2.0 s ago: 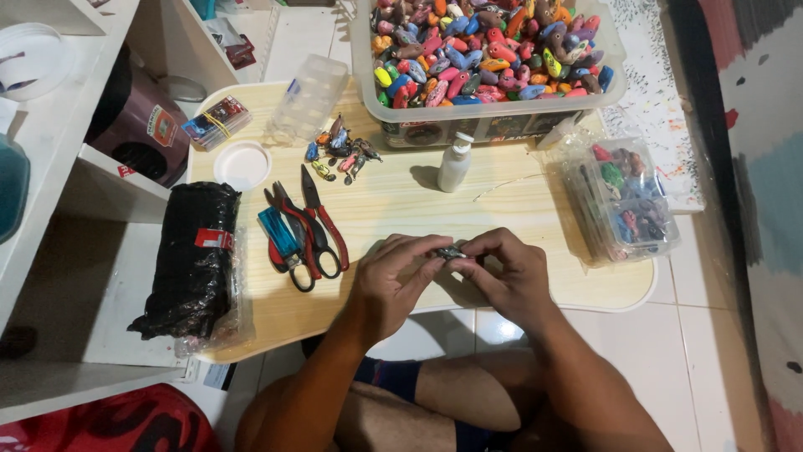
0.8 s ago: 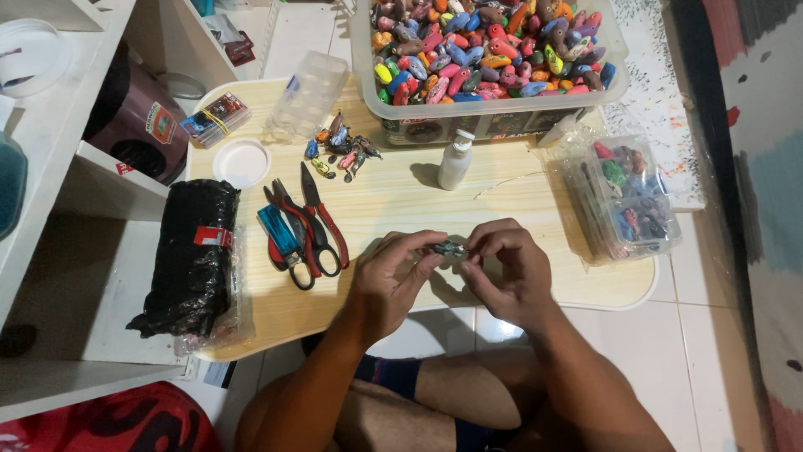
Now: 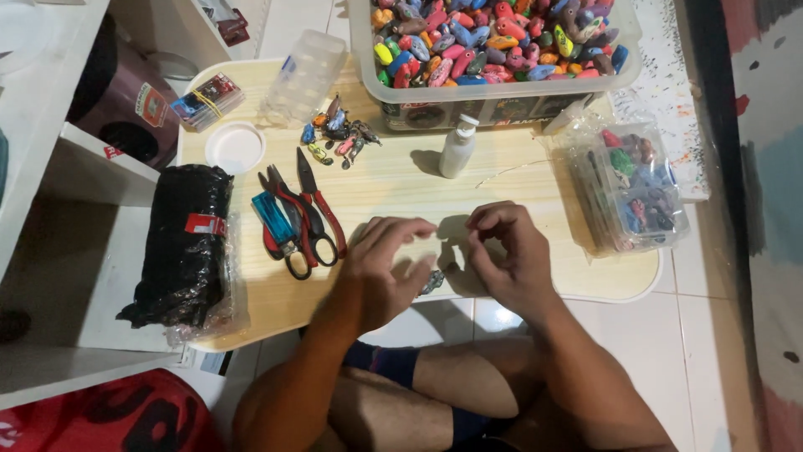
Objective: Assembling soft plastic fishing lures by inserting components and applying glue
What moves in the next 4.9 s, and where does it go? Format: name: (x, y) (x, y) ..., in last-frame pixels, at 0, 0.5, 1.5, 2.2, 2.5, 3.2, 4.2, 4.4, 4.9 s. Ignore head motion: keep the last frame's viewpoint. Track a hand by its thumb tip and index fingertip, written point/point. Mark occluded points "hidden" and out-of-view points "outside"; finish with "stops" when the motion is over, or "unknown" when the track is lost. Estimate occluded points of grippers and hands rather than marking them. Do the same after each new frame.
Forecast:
dark green patterned soft lure: (430, 281) (429, 245) (443, 244) (440, 232) (443, 231) (438, 220) (457, 233) (450, 239) (471, 221)
left hand: (430, 258)/(434, 230) (430, 255)/(439, 235) (450, 248)/(455, 236) (449, 243)/(444, 222) (450, 245)/(445, 219) (429, 233)/(429, 212) (448, 243)/(451, 227) (440, 241)/(448, 232) (437, 238)/(442, 227)
right hand: (472, 236)/(486, 228) (453, 253)/(475, 226) (458, 249)/(470, 229) (489, 215)/(553, 167) (454, 245)/(454, 211) (497, 211)/(507, 182) (455, 244)/(459, 226) (454, 248)/(443, 227) (470, 233)/(472, 212)

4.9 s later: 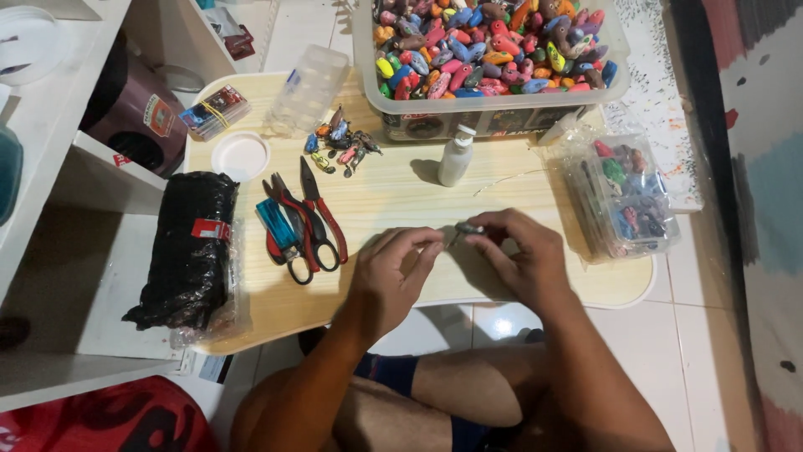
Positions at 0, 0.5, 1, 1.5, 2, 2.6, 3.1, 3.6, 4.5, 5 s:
dark green patterned soft lure: (469, 229) (478, 207) (505, 193) stops
pale lavender soft lure: hidden hidden hidden (392, 216) (443, 235) (451, 243) (455, 243) (449, 248) (462, 251) (454, 254)
left hand: (437, 246)/(442, 235) (361, 147)/(360, 131) (367, 141)/(373, 131) (398, 226)/(390, 199) (441, 247)/(433, 212) (445, 250)/(437, 214) (445, 252)/(437, 212) stops
right hand: (469, 241)/(471, 221) (484, 212)/(487, 199) (524, 200)/(526, 176) (501, 208)/(506, 178) (455, 249)/(448, 221) (454, 255)/(453, 240) (452, 257)/(448, 229) (451, 259)/(441, 242) stops

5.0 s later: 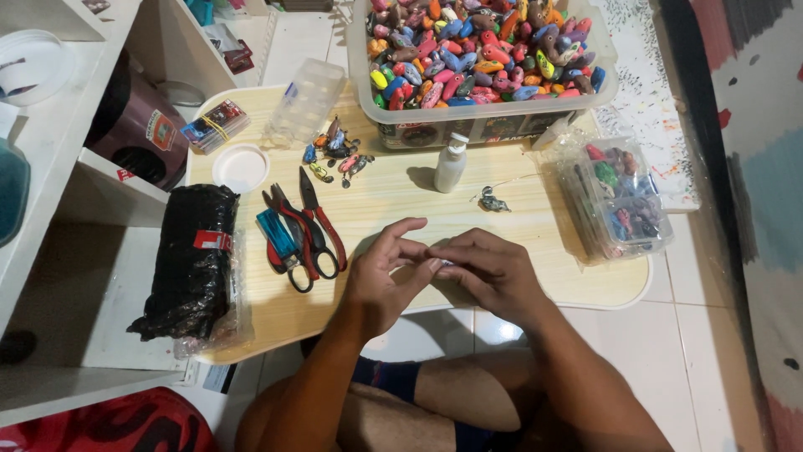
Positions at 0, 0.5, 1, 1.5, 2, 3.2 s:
pale lavender soft lure: (445, 262) (449, 256) (444, 258) (442, 258) (443, 255) (445, 243)
left hand: (434, 265)/(424, 223) (433, 257)/(444, 247) (433, 263)/(444, 261) (430, 257)/(439, 262) (442, 266)/(438, 249) (435, 254)/(439, 241)
right hand: (441, 272)/(434, 256) (444, 268)/(451, 249) (448, 270)/(450, 257) (451, 265)/(447, 255) (453, 258)/(453, 252) (453, 248)/(454, 236)

